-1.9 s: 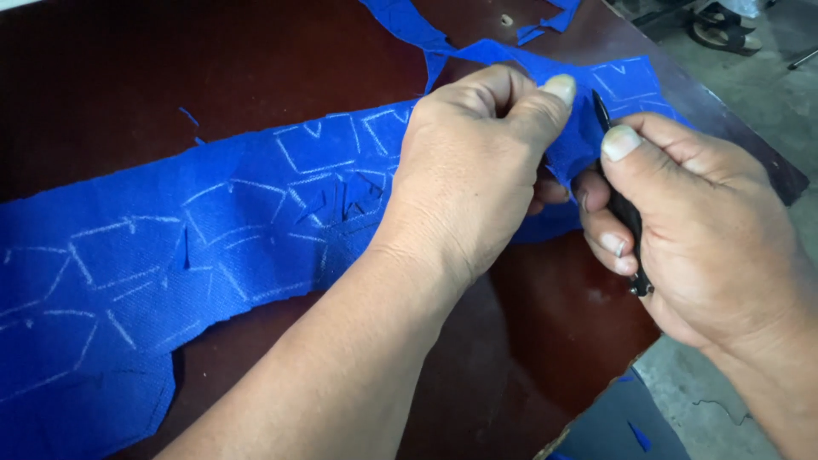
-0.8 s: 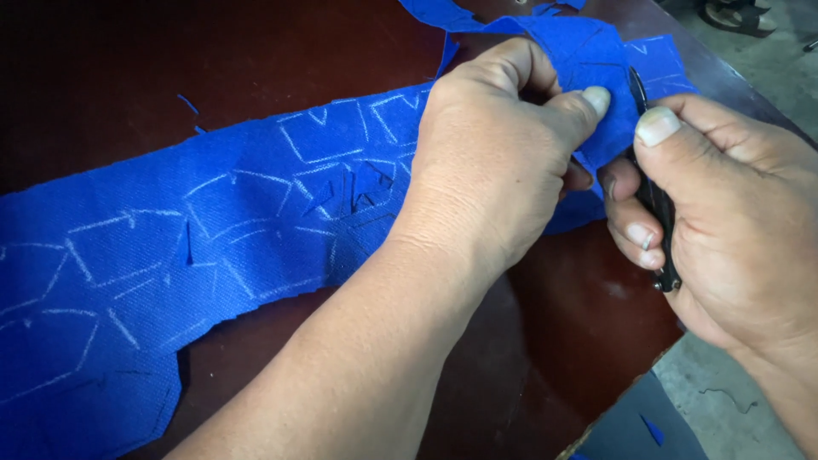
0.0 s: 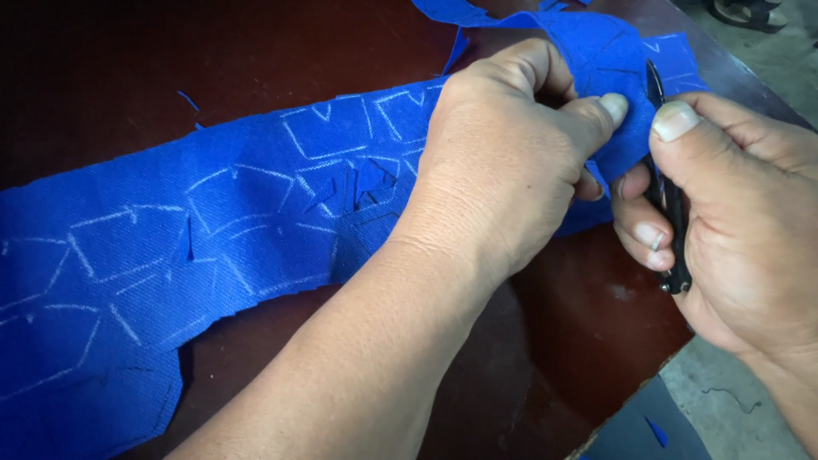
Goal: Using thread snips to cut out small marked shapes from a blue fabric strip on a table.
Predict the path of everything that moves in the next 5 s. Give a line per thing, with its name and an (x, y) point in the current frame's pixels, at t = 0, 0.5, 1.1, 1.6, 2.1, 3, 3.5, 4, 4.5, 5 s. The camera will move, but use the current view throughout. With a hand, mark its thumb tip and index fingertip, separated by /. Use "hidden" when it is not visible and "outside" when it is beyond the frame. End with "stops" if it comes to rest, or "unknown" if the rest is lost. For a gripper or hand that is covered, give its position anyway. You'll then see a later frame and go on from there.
black thread snips: (667, 187) (665, 188) (664, 189) (663, 183) (690, 159) (695, 164) (707, 174) (681, 175) (667, 165) (661, 165)
small blue fabric piece: (611, 79) (612, 87) (611, 89) (580, 59) (567, 52) (568, 57) (574, 59) (567, 55) (574, 69) (582, 77)
left hand: (621, 103)/(573, 128) (625, 113)/(573, 137) (621, 100)/(573, 137) (590, 70)/(555, 122) (580, 71)/(542, 119) (586, 76)/(563, 120) (595, 76)/(565, 118) (583, 66)/(552, 120) (584, 96)/(580, 130) (586, 108)/(578, 133)
right hand: (659, 114)/(643, 164) (655, 114)/(640, 168) (653, 108)/(637, 154) (666, 117)/(596, 153) (699, 96)/(642, 121) (701, 102)/(641, 122) (692, 111)/(616, 150) (658, 112)/(597, 159) (644, 100)/(618, 164) (645, 104)/(682, 174)

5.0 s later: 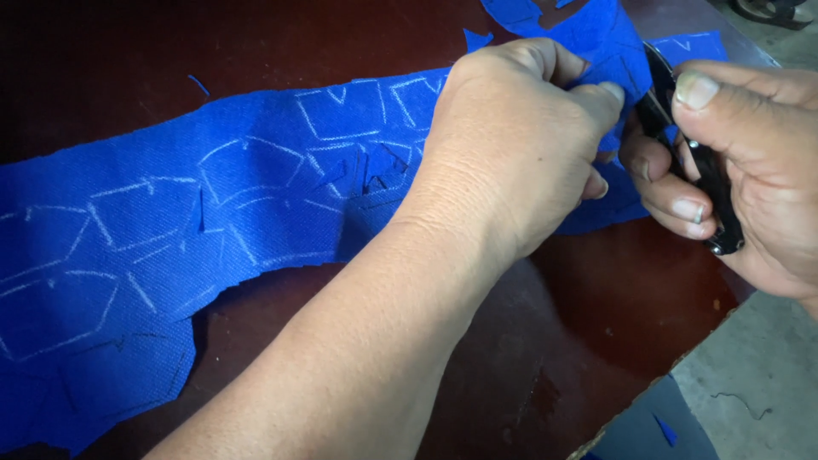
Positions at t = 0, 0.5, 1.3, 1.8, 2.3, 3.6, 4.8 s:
black thread snips: (686, 153) (686, 153) (683, 156) (680, 158) (678, 160) (681, 157) (701, 96)
left hand: (610, 90)/(601, 115) (605, 75)/(593, 118) (610, 57)/(595, 106) (613, 58)/(601, 105) (617, 56)/(597, 105) (617, 60)/(592, 100) (598, 62)/(588, 57)
right hand: (673, 88)/(709, 163) (670, 87)/(680, 155) (665, 89)/(680, 160) (662, 91)/(659, 152) (658, 93)/(639, 143) (663, 91)/(649, 145) (729, 7)/(664, 49)

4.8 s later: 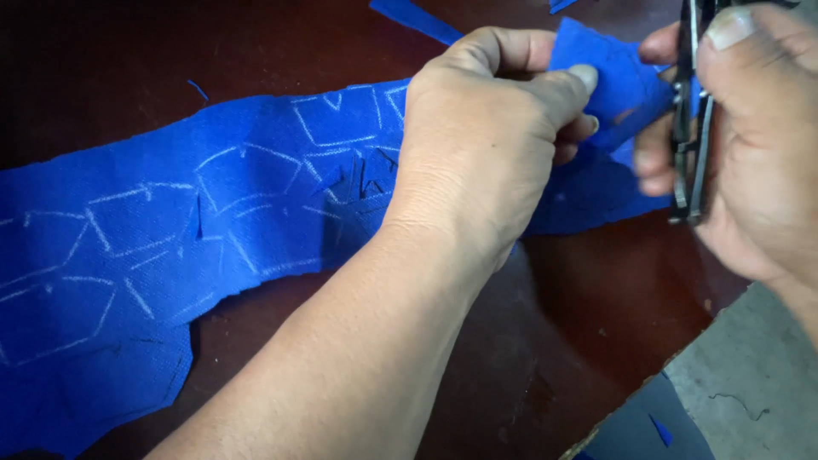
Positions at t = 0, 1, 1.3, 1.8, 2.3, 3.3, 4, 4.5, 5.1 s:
black thread snips: (691, 102) (713, 145) (690, 179) (666, 174) (659, 182) (656, 166) (653, 179) (649, 179) (651, 185)
small blue fabric piece: (607, 77) (582, 59) (573, 53) (568, 53) (564, 49) (589, 76) (586, 75) (560, 59) (568, 55)
left hand: (588, 70)/(579, 64) (575, 55)/(559, 74) (568, 63)/(542, 76) (578, 64)/(565, 84) (574, 63)/(560, 84) (590, 120)/(599, 93) (597, 117)/(593, 100) (578, 70)/(578, 87) (590, 62)/(563, 87)
right hand: (716, 16)/(655, 56) (740, 75)/(704, 43) (697, 113)/(631, 128) (668, 106)/(601, 145) (652, 111)/(587, 159) (663, 86)/(610, 146) (646, 104)/(638, 160) (650, 103)/(585, 143) (640, 115)/(596, 157)

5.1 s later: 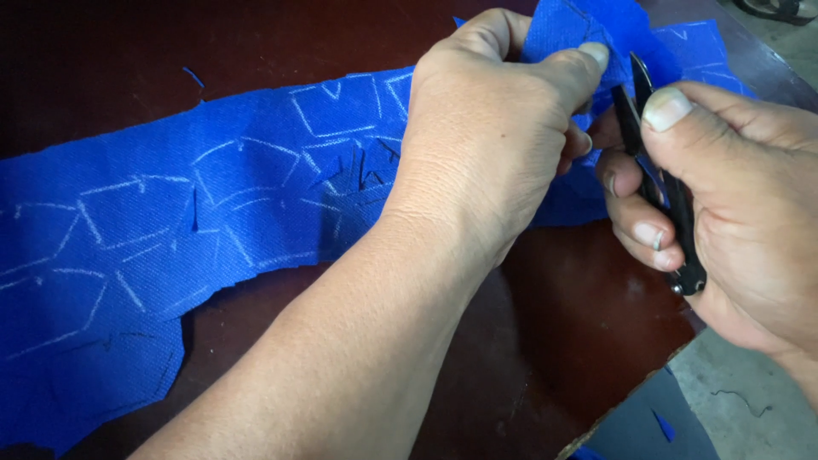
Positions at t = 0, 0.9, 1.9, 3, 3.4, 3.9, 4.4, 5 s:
black thread snips: (660, 175) (664, 176) (660, 175) (663, 183) (670, 172) (779, 103) (686, 126) (675, 130)
small blue fabric piece: (575, 36) (593, 39) (597, 45) (613, 52) (594, 50) (593, 39) (579, 36) (606, 46)
left hand: (598, 44)/(570, 71) (602, 46)/(576, 82) (613, 62)/(581, 86) (612, 44)/(592, 90) (590, 60)/(590, 76) (595, 56)/(572, 72) (596, 61)/(576, 76) (572, 100)/(601, 77)
right hand: (650, 101)/(603, 146) (652, 102)/(611, 144) (648, 98)/(635, 154) (644, 97)/(638, 147) (667, 98)/(615, 136) (798, 29)/(698, 45) (696, 46)/(638, 81) (671, 60)/(616, 90)

